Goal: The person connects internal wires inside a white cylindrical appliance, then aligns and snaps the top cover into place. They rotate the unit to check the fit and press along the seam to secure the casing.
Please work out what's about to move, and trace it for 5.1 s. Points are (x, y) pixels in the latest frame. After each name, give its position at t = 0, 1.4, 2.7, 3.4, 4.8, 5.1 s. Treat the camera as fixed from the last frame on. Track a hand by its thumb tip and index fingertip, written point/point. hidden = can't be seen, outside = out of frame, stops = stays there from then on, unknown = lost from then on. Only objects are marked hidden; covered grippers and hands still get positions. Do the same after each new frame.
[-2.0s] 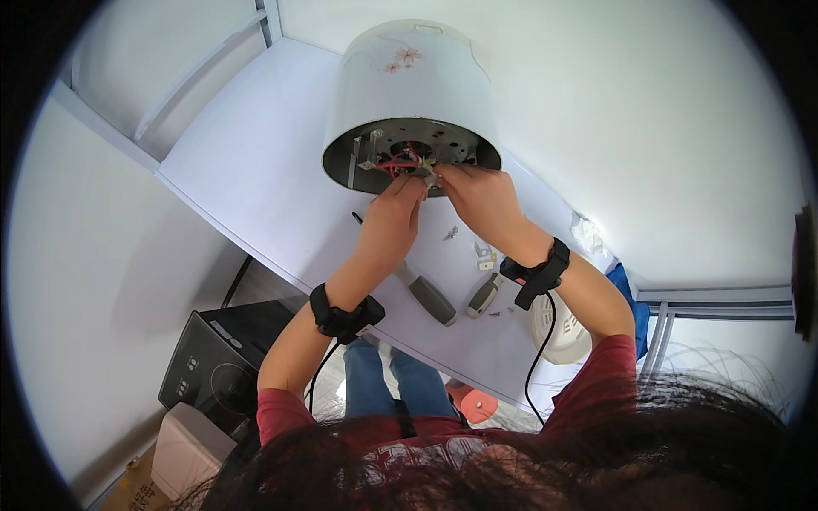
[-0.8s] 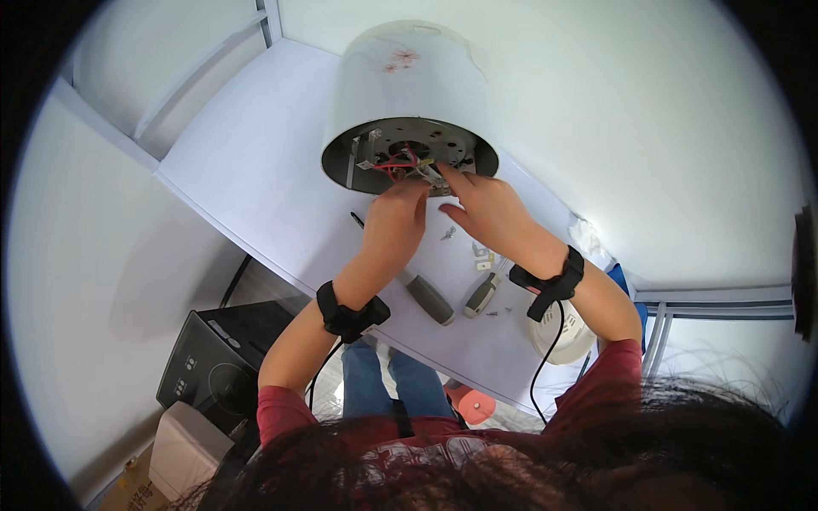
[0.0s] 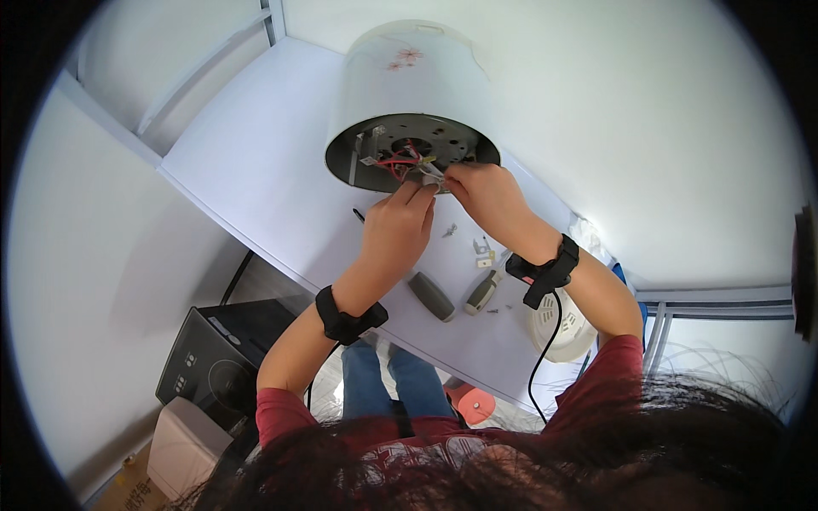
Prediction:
left hand: (428, 202)/(433, 190) (411, 193)/(415, 176) (395, 185)/(392, 174) (402, 190)/(395, 195) stops
right hand: (449, 184)/(453, 182) (432, 195)/(431, 189) (434, 191)/(435, 189) (452, 211)/(438, 201) (425, 207)/(425, 207) (434, 213)/(436, 212)

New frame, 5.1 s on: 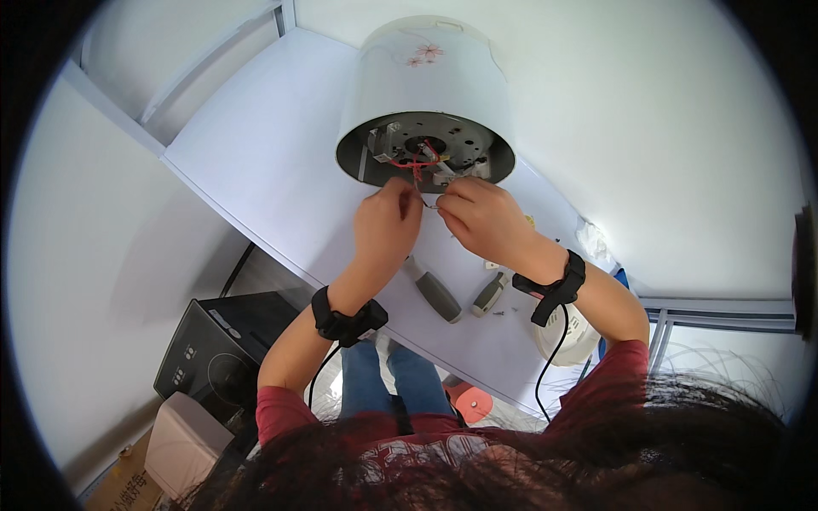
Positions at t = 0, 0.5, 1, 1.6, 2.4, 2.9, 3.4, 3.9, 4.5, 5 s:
bundle of red and white wires: (421, 167) (423, 164) (425, 163) (425, 161) (444, 160) (423, 160) (428, 156) (426, 158) (429, 157) (437, 160)
left hand: (412, 193)/(408, 194) (412, 173)/(413, 172) (412, 170)/(413, 169) (411, 170)/(411, 170) (433, 148)/(445, 129) (418, 199)/(436, 181) (412, 189)/(428, 149) (414, 189)/(431, 146) (414, 181)/(433, 143) (423, 172)/(435, 145)
right hand: (447, 212)/(450, 211) (450, 211)/(455, 211) (449, 176)/(446, 167) (454, 163)/(465, 171) (455, 159)/(465, 166) (451, 162)/(458, 166) (453, 163)/(462, 168) (453, 161)/(459, 166) (457, 157)/(460, 160) (466, 157)/(472, 162)

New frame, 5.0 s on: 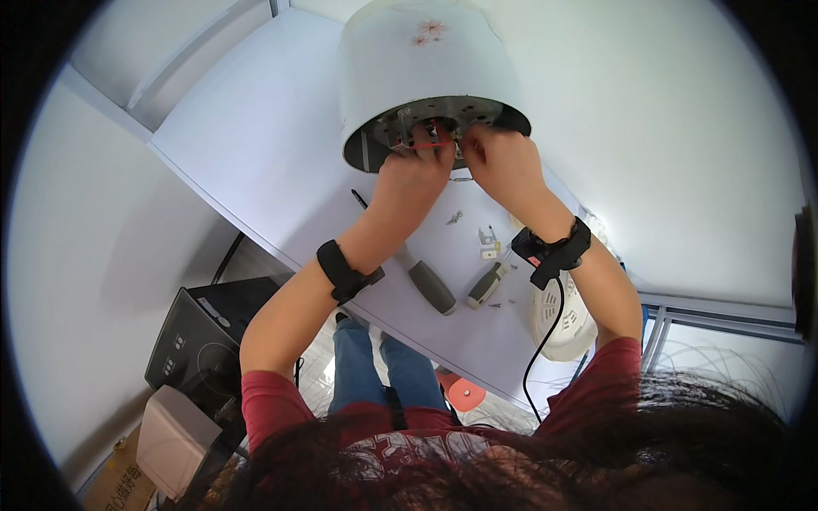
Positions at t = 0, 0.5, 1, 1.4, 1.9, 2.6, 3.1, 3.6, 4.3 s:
left hand: (420, 156)/(434, 129) (423, 156)/(433, 130) (413, 176)/(433, 143) (416, 192)/(427, 166) (421, 186)/(433, 159) (419, 178)/(431, 147) (424, 180)/(428, 152) stops
right hand: (467, 141)/(473, 147) (464, 139)/(468, 146) (463, 139)/(468, 144) (461, 142)/(467, 145) (465, 136)/(472, 143) (458, 147)/(465, 148) (451, 145)/(458, 147) stops

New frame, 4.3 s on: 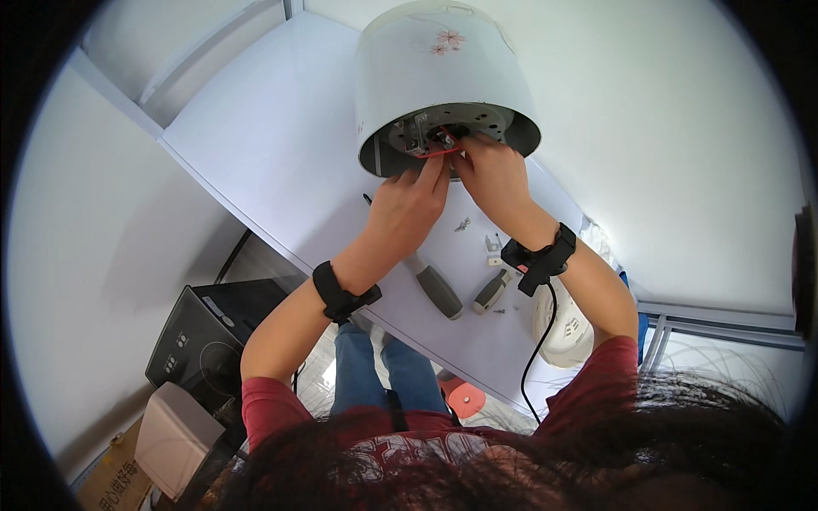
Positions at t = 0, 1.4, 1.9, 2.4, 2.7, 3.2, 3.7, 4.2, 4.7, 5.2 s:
white cylindrical rice cooker body: (446, 89) (420, 92) stops
round white plastic cover: (564, 326) (567, 310) (558, 311) (551, 324) (565, 322) (552, 297) (512, 314) (466, 284) (463, 275) (444, 286)
bundle of red and white wires: (445, 149) (421, 161) stops
left hand: (429, 185)/(436, 163) (530, 289)/(541, 271) (496, 336)/(513, 311) (489, 341)/(520, 325) (512, 350)/(552, 338) (502, 321)/(519, 314) (452, 324)/(470, 318) (404, 291)/(410, 277) (387, 285)/(391, 265) (357, 289)/(357, 268)
right hand: (457, 154)/(462, 153) (579, 309)/(583, 302) (568, 323)/(579, 310) (571, 335)/(579, 324) (577, 329)/(589, 320) (577, 273)/(588, 261) (533, 251)/(542, 225) (499, 245)/(508, 218) (492, 250)/(502, 223) (472, 257)/(483, 229)

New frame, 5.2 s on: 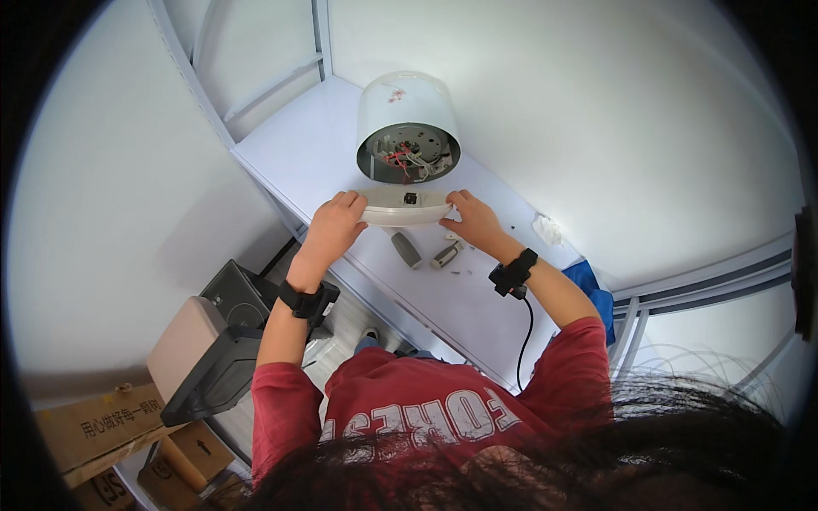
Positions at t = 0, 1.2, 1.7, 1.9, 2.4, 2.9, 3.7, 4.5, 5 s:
round white plastic cover: (405, 208) (412, 177) (414, 172) (420, 170) (417, 159) (416, 157) (414, 157) (424, 159) (426, 159)
left hand: (362, 224)/(362, 205) (371, 192)/(368, 167) (373, 188)/(368, 161) (378, 184)/(374, 154) (379, 172)/(371, 141) (378, 170)/(369, 138) (388, 165)/(359, 125) (403, 175)/(383, 136) (406, 173)/(377, 130)
right hand: (444, 223)/(450, 203) (448, 191)/(455, 170) (450, 188)/(457, 166) (457, 184)/(463, 160) (455, 171)/(461, 147) (454, 166)/(463, 135) (453, 163)/(460, 130) (456, 155)/(451, 117) (456, 156)/(453, 115)

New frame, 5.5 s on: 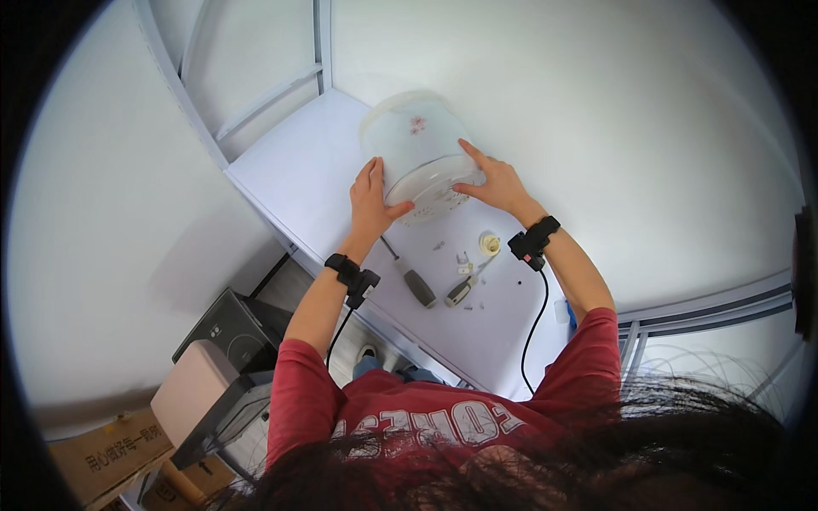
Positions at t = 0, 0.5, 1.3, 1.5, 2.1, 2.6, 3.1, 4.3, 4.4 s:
round white plastic cover: (435, 189) (439, 187) (463, 173) stops
left hand: (413, 206)/(380, 158) (421, 209)/(430, 148) (461, 188)/(452, 144) (458, 179)/(453, 140) (448, 146)/(448, 116) (448, 135)/(443, 109) stops
right hand: (458, 187)/(462, 139) (459, 183)/(464, 139) (444, 215)/(467, 183) (440, 207)/(471, 179) (447, 191)/(481, 160) (449, 185)/(473, 169) (453, 186)/(468, 180) (449, 189)/(465, 194) (450, 188)/(465, 194)

